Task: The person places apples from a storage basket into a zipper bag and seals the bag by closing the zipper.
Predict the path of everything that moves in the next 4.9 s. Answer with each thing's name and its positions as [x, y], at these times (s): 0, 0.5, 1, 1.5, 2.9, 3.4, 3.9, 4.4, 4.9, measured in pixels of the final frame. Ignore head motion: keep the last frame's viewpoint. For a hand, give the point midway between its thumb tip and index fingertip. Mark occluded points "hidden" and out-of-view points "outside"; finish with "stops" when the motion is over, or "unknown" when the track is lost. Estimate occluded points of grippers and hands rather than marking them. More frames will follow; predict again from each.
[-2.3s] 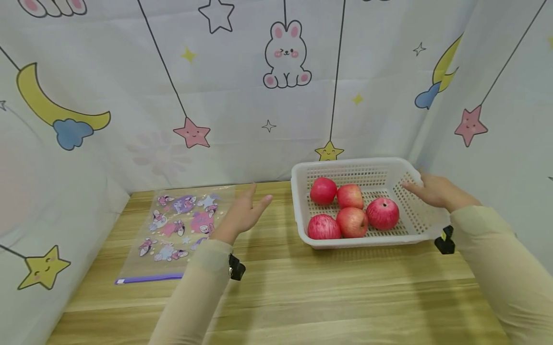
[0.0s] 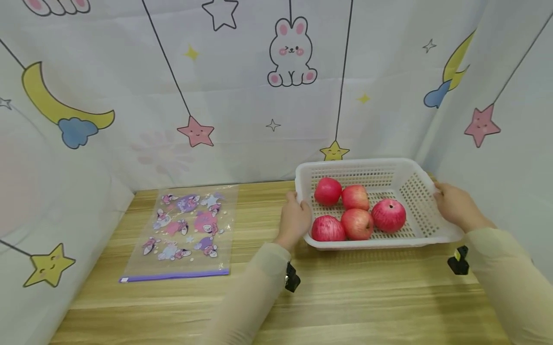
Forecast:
white plastic basket of apples: [373, 203] [373, 203] [373, 203] [373, 204] [366, 206] [363, 207] [356, 207] [348, 206] [342, 205]
left hand: [295, 195] [295, 195] [296, 197] [296, 196] [289, 199] [287, 199] [281, 200] [273, 200] [267, 200]
right hand: [427, 187] [426, 187] [426, 187] [427, 188] [422, 189] [420, 190] [413, 189] [404, 188] [397, 186]

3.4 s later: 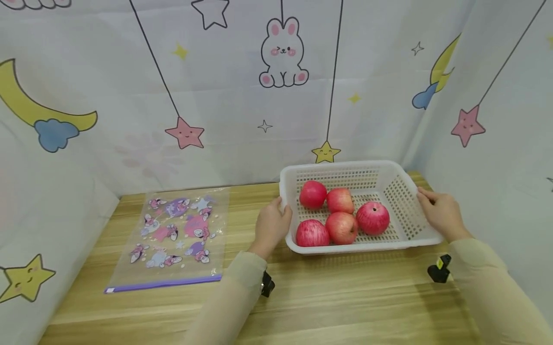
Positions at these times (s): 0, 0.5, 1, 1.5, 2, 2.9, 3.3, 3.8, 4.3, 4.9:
white plastic basket of apples: [356, 207] [349, 207] [341, 207] [335, 206] [329, 205] [317, 205] [313, 205] [310, 205] stops
left hand: [280, 201] [274, 202] [266, 202] [260, 202] [254, 202] [244, 202] [240, 204] [238, 204] stops
right hand: [410, 189] [404, 189] [395, 188] [389, 186] [383, 185] [373, 188] [369, 189] stops

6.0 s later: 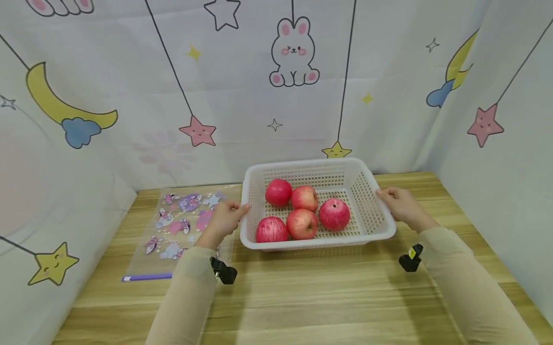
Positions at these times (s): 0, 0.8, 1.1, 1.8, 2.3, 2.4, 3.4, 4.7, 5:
left hand: [244, 208] [240, 208] [230, 212] [215, 220] [196, 236] [195, 239] [187, 242] [187, 248] [187, 250]

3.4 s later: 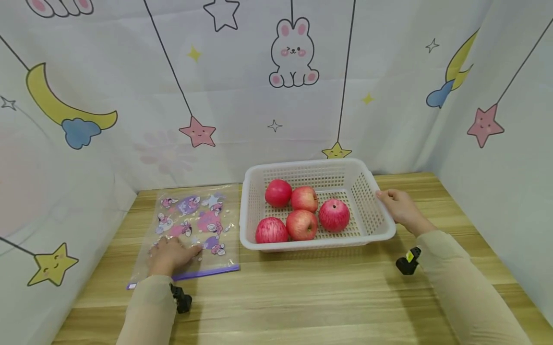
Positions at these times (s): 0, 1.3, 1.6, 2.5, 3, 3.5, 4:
left hand: [186, 243] [187, 249] [187, 250] [187, 257] [185, 252] [187, 243] [197, 238]

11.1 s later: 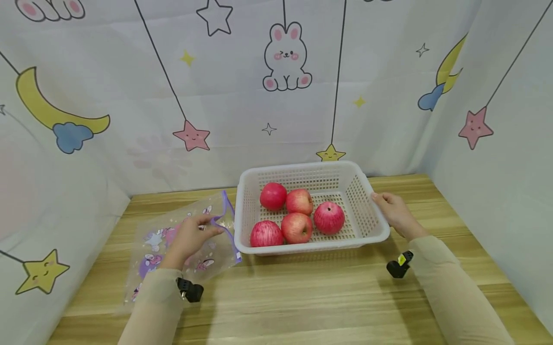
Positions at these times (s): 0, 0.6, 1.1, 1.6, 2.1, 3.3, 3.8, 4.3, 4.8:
clear cartoon-print bag with purple zipper: [181, 249] [182, 248] [183, 244] [183, 237] [179, 231] [172, 216] [172, 216] [174, 219] [177, 222]
left hand: [218, 222] [213, 217] [210, 212] [204, 205] [202, 195] [211, 189] [215, 189] [208, 187] [205, 192]

